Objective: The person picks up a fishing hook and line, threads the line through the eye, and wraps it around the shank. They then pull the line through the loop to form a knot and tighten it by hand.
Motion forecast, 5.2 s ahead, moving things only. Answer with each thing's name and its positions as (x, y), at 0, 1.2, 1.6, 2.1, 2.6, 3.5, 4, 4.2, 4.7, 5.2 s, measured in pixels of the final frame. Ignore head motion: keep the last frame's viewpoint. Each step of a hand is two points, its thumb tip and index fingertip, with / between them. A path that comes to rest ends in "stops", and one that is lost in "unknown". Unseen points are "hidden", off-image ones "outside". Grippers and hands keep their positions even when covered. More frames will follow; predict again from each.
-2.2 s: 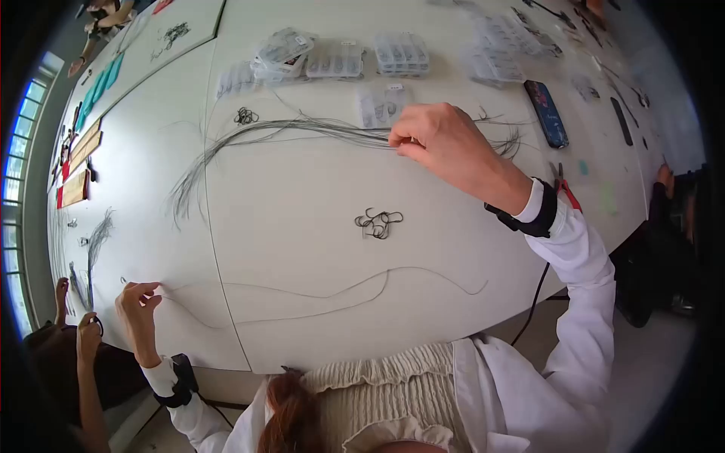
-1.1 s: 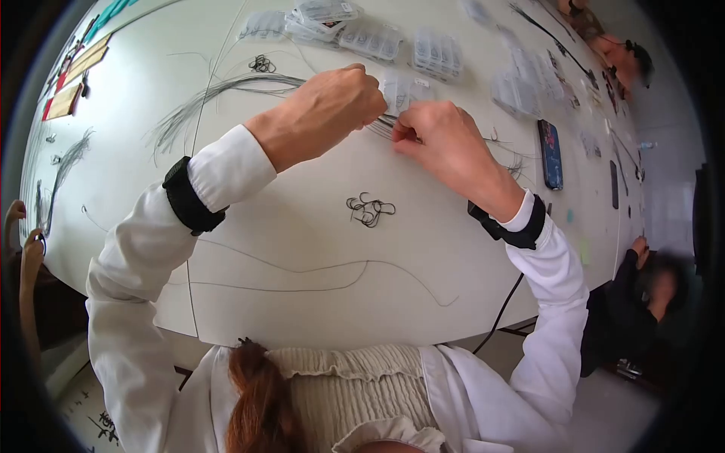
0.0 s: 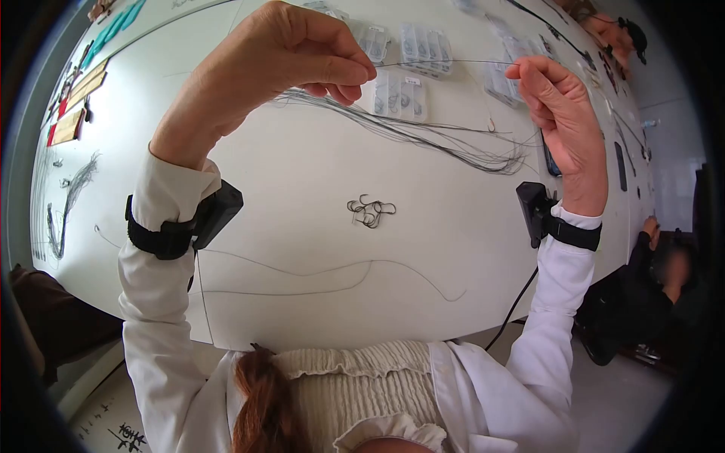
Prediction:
single dark fishing line: (442, 62) (385, 187) (466, 181) (471, 61) (458, 98) (482, 144) (443, 143) (443, 154) (438, 169) (451, 156)
small black fishing hook: hidden hidden hidden (444, 104) hidden hidden (442, 143) (440, 163) (437, 170) (448, 154)
left hand: (360, 73)/(358, 79) (381, 113)/(367, 125) (381, 124)/(364, 131) (425, 106)/(427, 110) (412, 115)/(415, 109) (423, 129)/(429, 132) (426, 148)/(419, 153) (436, 169)/(424, 171) (428, 169)/(423, 175) (434, 155)/(427, 161)
right hand: (522, 68)/(511, 72) (400, 196)/(406, 194) (402, 209)/(406, 208) (445, 99)/(445, 99) (501, 73)/(482, 92) (435, 156)/(448, 134) (442, 150)/(447, 127) (442, 158)/(445, 137) (448, 163)/(458, 157) (456, 152)/(473, 145)

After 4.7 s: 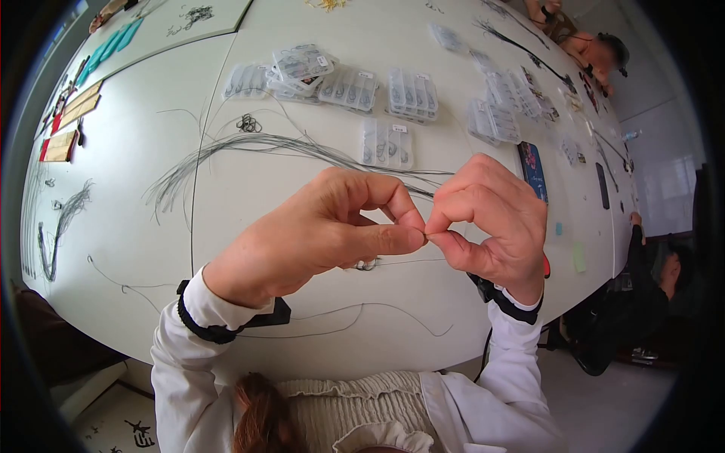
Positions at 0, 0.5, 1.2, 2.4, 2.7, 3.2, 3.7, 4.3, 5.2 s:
single dark fishing line: (427, 236) (439, 226) (441, 214) (441, 159) (449, 137) (440, 207) (443, 223) (440, 231) (436, 238)
small black fishing hook: (426, 237) (437, 226) (419, 217) (349, 138) (303, 114) (412, 207) (428, 225) (433, 233) (435, 241)
left hand: (419, 237)/(413, 240) (425, 229)/(418, 230) (389, 224)/(396, 212) (332, 143)/(326, 140) (292, 119)/(289, 121) (392, 209)/(392, 207) (404, 228)/(408, 225) (404, 235)/(412, 230) (403, 246)/(416, 229)
right hand: (436, 227)/(446, 225) (444, 219)/(459, 216) (457, 219)/(472, 196) (522, 161)/(516, 165) (596, 160)/(594, 159) (624, 155)/(611, 130) (474, 221)/(470, 214) (477, 239)/(464, 228) (442, 244)/(444, 235)

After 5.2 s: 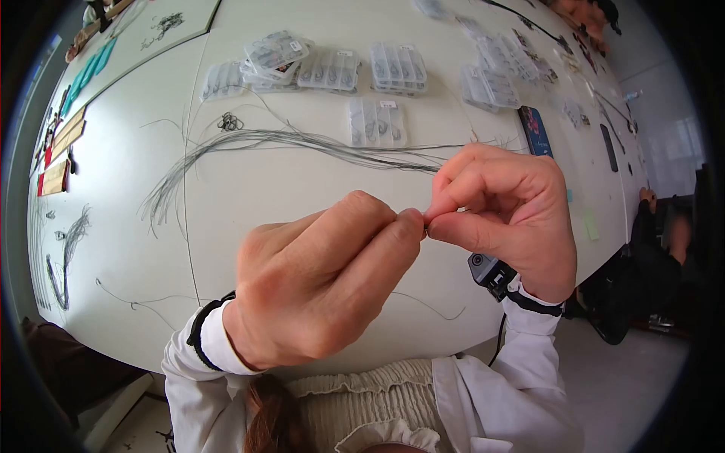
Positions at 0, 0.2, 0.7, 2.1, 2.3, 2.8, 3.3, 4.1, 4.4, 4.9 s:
single dark fishing line: (428, 226) (430, 223) (406, 226) (439, 231) (448, 225) (412, 207) (454, 243) (443, 206) (424, 227) (457, 243)
small black fishing hook: (426, 230) (423, 228) (417, 224) (415, 220) (424, 232) (404, 213) (433, 240) (413, 207) (420, 217) (430, 234)
left hand: (391, 238)/(401, 219) (399, 241)/(407, 220) (395, 231)/(402, 215) (385, 225)/(386, 220) (393, 232)/(402, 227) (368, 220)/(379, 214) (393, 247)/(410, 240) (376, 224)/(390, 209) (382, 244)/(402, 227) (390, 242)/(406, 227)
right hand: (437, 232)/(438, 222) (436, 226)/(447, 223) (433, 222)/(441, 221) (476, 250)/(480, 231) (483, 234)/(489, 219) (401, 238)/(407, 220) (446, 222)/(474, 206) (435, 258)/(430, 243) (440, 216)/(452, 212) (416, 242)/(427, 233)

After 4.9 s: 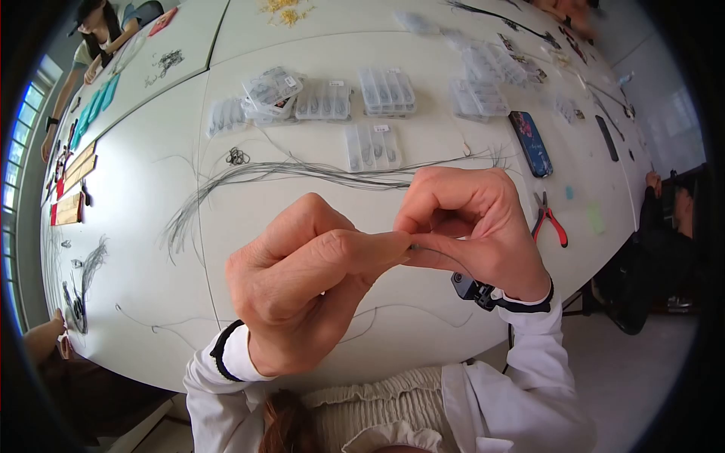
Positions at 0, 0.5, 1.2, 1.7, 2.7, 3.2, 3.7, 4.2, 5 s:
single dark fishing line: (436, 253) (409, 230) (405, 216) (427, 235) (423, 251) (446, 244) (433, 253) (440, 248) (413, 218)
small black fishing hook: (410, 247) (391, 223) (394, 236) (406, 247) (415, 258) (416, 260) (414, 258) (423, 276) (384, 234)
left hand: (378, 256)/(385, 242) (366, 233)/(361, 229) (365, 249)/(359, 248) (370, 253)/(372, 251) (379, 262)/(383, 257) (388, 267)/(389, 261) (377, 264)/(379, 258) (388, 276)/(388, 280) (358, 245)/(359, 248)
right hand: (401, 254)/(410, 246) (435, 238)/(420, 237) (432, 235)/(408, 238) (419, 256)/(417, 219) (433, 261)/(414, 226) (469, 293)/(461, 209) (466, 262)/(459, 243) (452, 229)/(453, 217) (387, 263)/(390, 248)

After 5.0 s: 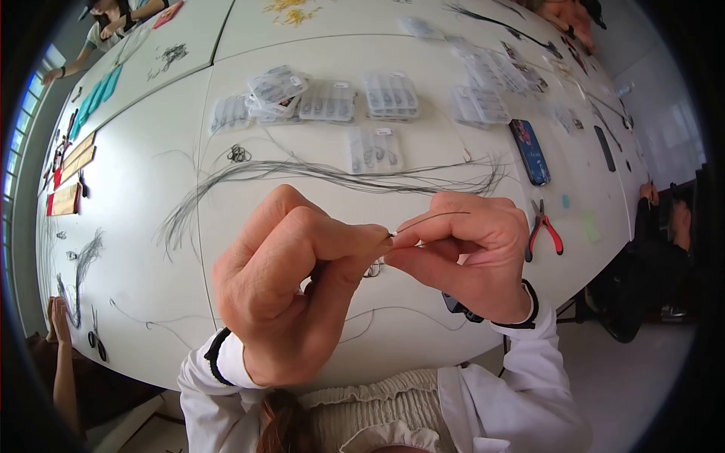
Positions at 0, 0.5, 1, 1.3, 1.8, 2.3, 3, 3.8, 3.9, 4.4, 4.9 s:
single dark fishing line: (419, 221) (434, 242) (420, 255) (439, 273) (432, 242) (405, 220) (419, 220) (413, 228) (416, 228) (416, 264) (413, 242)
small black fishing hook: (391, 236) (416, 247) (430, 267) (422, 263) (412, 241) (422, 242) (391, 224) (406, 238) (411, 243) (420, 247) (411, 240)
left hand: (364, 245)/(367, 248) (369, 263)/(387, 252) (389, 277)/(397, 267) (385, 267)/(397, 260) (378, 248)/(383, 242) (387, 254)/(401, 245) (373, 237)/(369, 229) (369, 251)/(376, 248) (376, 257)/(384, 254) (386, 248)/(398, 258) (381, 247)/(388, 240)
right hand: (391, 264)/(395, 249) (445, 283)/(437, 267) (427, 229)/(434, 229) (419, 263)/(421, 254) (446, 257)/(444, 217) (437, 253)/(449, 244) (454, 270)/(464, 255) (442, 255)/(435, 242) (443, 236)/(429, 236) (415, 250)/(421, 245) (427, 262)/(432, 235)

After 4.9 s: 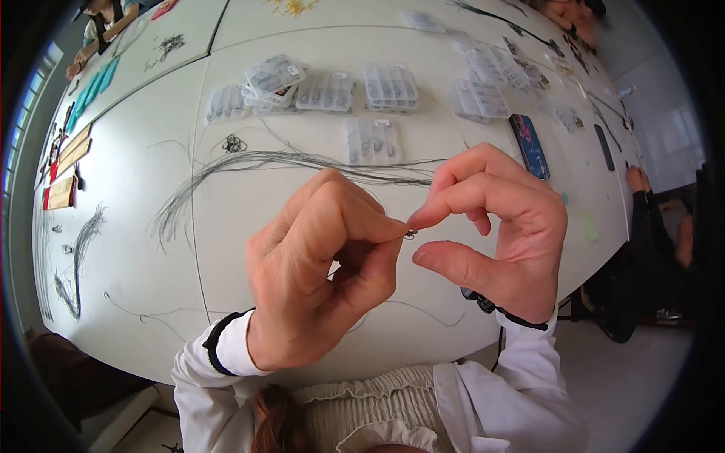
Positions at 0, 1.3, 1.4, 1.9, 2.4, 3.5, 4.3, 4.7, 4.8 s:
single dark fishing line: (412, 234) (391, 241) (389, 244) (407, 241) (424, 236) (408, 235) (434, 246) (431, 254) (420, 246)
small black fishing hook: (410, 232) (415, 232) (412, 237) (410, 240) (407, 239) (403, 234) (437, 260) (416, 233) (407, 225)
left hand: (378, 239)/(386, 232) (391, 252)/(396, 242) (388, 259)/(391, 248) (384, 256)/(380, 251) (384, 254)/(377, 247) (372, 253)/(375, 251) (392, 267)/(400, 264) (372, 235)/(378, 244) (361, 229)/(368, 235)
right hand: (427, 256)/(433, 228) (434, 232)/(444, 226) (434, 234)/(444, 227) (425, 241)/(433, 228) (419, 260)/(425, 209) (394, 259)/(400, 247) (444, 231)/(456, 224) (415, 241)/(417, 240) (412, 251)/(413, 249)

